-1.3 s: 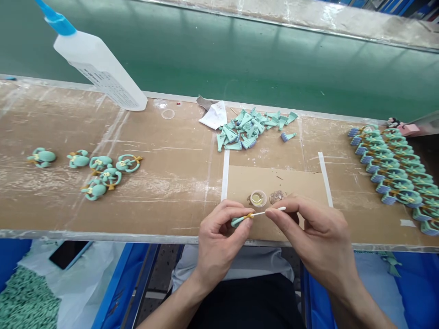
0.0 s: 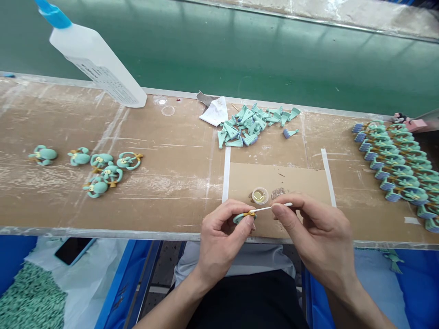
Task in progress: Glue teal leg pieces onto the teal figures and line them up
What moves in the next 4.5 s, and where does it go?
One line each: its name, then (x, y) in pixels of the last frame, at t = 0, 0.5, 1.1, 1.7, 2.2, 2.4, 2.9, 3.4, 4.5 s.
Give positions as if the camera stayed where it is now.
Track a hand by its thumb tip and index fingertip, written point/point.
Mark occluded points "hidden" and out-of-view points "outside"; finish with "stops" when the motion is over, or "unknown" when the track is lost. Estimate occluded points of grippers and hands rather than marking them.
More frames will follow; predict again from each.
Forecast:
white glue swab: (272, 207) (274, 212) (274, 209) (283, 198) (265, 191) stops
teal leg piece: (289, 133) (289, 133) (289, 133) (289, 133) (289, 133) (287, 129) (298, 190) (267, 225) hidden
right hand: (276, 205)/(273, 213) (279, 210)/(275, 219) (280, 206)/(278, 215) (287, 196)/(286, 201) (294, 141)/(292, 139) (280, 131)/(282, 130) (296, 190)/(301, 188) (267, 220)/(271, 225) unknown

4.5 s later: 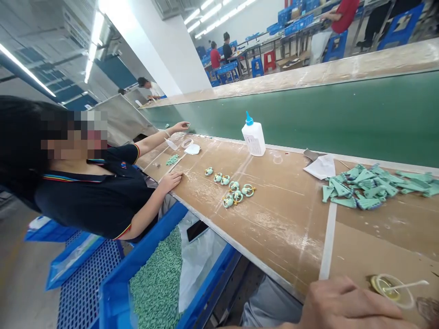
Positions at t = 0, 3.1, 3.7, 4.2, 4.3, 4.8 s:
white glue swab: (405, 286) (405, 286) (405, 286) (401, 276) (403, 278) (423, 294)
teal figure with orange shirt: (248, 190) (248, 190) (301, 201) (321, 206) (329, 216) (338, 264)
teal figure with orange shirt: (237, 196) (237, 196) (288, 208) (290, 211) (290, 211) (292, 214)
teal figure with orange shirt: (234, 186) (234, 186) (289, 200) stops
teal figure with orange shirt: (226, 180) (227, 180) (252, 186) (282, 193) stops
teal figure with orange shirt: (209, 171) (217, 173) (271, 184) (267, 184) stops

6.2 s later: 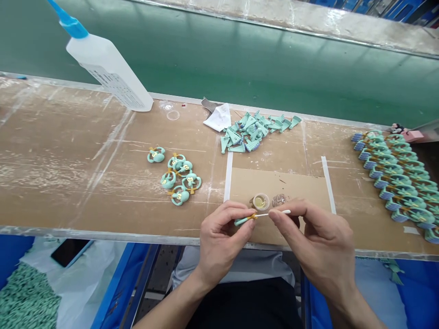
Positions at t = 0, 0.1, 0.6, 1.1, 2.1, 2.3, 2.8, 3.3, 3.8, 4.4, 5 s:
white glue swab: (272, 214) (271, 213) (274, 210) (271, 211) (274, 214) (276, 213) (274, 211) (285, 197) (264, 193) stops
teal leg piece: hidden hidden hidden hidden hidden hidden hidden hidden hidden (274, 157) (306, 177)
right hand: (274, 212)/(274, 220) (274, 211)/(274, 220) (278, 209)/(275, 215) (276, 210)/(271, 218) (278, 211)/(275, 220) (280, 211)/(276, 218) (278, 208)/(275, 217) (289, 196)/(287, 201) (277, 154)/(274, 154) (274, 161)/(273, 162) (302, 181)/(303, 185)

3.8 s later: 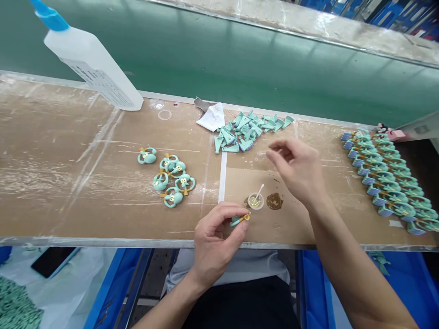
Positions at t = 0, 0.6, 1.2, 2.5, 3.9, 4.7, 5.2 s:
teal figure with orange shirt: (239, 220) (240, 221) (241, 220) (249, 227) (242, 230) (249, 238) (241, 260)
teal leg piece: hidden (268, 156) (299, 177) (270, 237) (255, 258) (228, 254) (230, 301)
left hand: (246, 221)/(251, 218) (246, 221)/(251, 220) (247, 221)/(252, 220) (256, 226)/(264, 223) (255, 234)/(257, 234) (237, 224)/(249, 223) (231, 271)/(251, 238)
right hand: (271, 154)/(267, 154) (268, 161)/(267, 162) (296, 180)/(296, 184) (269, 223)/(268, 236) (259, 242)/(255, 251) (262, 245)/(260, 240) (255, 275)/(253, 266)

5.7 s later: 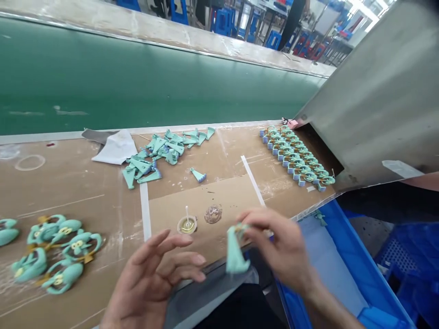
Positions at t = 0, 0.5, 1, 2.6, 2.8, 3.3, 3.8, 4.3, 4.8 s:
white glue swab: (187, 216) (187, 216) (187, 216) (187, 216) (187, 216) (189, 221) (195, 224) (197, 232) (190, 236)
teal figure with orange shirt: (241, 229) (325, 187) hidden hidden hidden hidden hidden hidden hidden
teal figure with orange shirt: (63, 278) (63, 278) (63, 278) (63, 278) (63, 278) (69, 287) (91, 278) (132, 267) (156, 263)
teal leg piece: (235, 254) (310, 189) hidden hidden hidden hidden hidden hidden hidden
teal leg piece: (198, 175) (198, 175) (198, 175) (211, 189) (209, 192) hidden hidden hidden hidden
pile of teal leg pieces: (161, 154) (161, 154) (161, 154) (192, 177) (189, 179) (195, 176) stops
left hand: (108, 317)/(158, 239) (116, 280)/(136, 239) (99, 211)/(89, 189) unknown
right hand: (248, 229)/(243, 229) (316, 184)/(317, 178) (244, 167)/(245, 154) (181, 155)/(176, 158) (195, 163)/(188, 156) (179, 226)/(180, 224) (188, 229)/(192, 237) (193, 235)/(190, 244) (192, 240)/(185, 249)

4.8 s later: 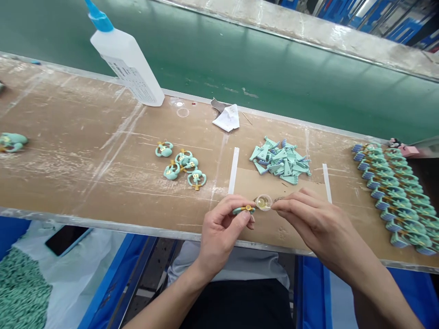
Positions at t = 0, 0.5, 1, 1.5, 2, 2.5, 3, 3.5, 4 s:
white glue swab: (270, 207) (281, 211) (277, 213) (287, 209) (281, 210) stops
teal figure with orange shirt: (243, 211) (249, 216) (249, 217) (255, 214) stops
left hand: (252, 211)/(258, 210) (259, 217)/(264, 215) (259, 218)/(265, 215) (259, 216)/(265, 213) (260, 215)/(265, 214) (260, 217)/(265, 216) stops
right hand: (281, 211)/(271, 214) (285, 209)/(280, 214) (280, 209)/(277, 220) (290, 209)/(285, 213) (284, 210)/(279, 214) stops

